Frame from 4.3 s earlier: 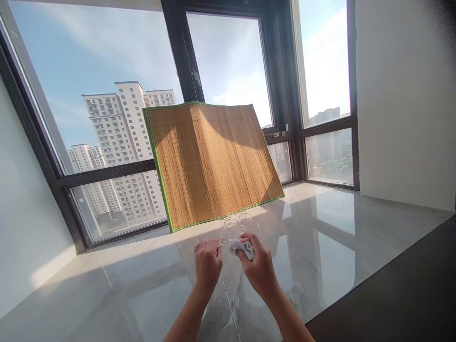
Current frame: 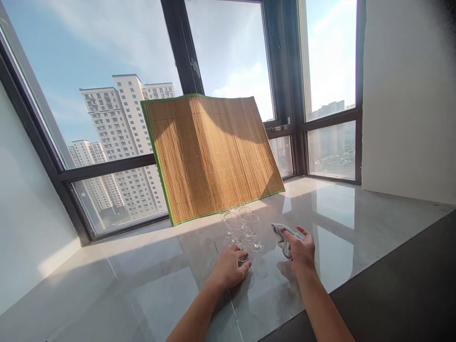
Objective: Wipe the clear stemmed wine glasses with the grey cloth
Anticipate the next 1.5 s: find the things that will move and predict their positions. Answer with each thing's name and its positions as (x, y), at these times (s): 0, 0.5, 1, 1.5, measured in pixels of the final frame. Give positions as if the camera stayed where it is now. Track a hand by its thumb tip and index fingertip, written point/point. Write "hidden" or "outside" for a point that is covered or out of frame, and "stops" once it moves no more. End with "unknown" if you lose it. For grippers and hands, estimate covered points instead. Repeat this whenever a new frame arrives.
clear stemmed wine glass: (237, 237) (180, 239) stops
clear stemmed wine glass: (231, 225) (231, 225) (231, 228) (211, 250)
left hand: (252, 266)/(251, 257) (202, 250)/(191, 247) (239, 253)/(237, 240) (219, 286)/(223, 267)

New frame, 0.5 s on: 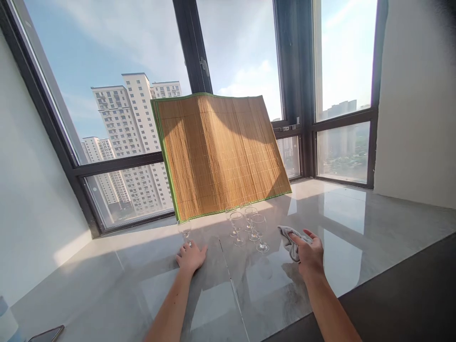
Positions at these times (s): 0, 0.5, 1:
clear stemmed wine glass: (237, 227) (237, 227) (218, 247)
left hand: (207, 247)/(196, 243) (244, 252)/(242, 239) (224, 283)/(228, 264)

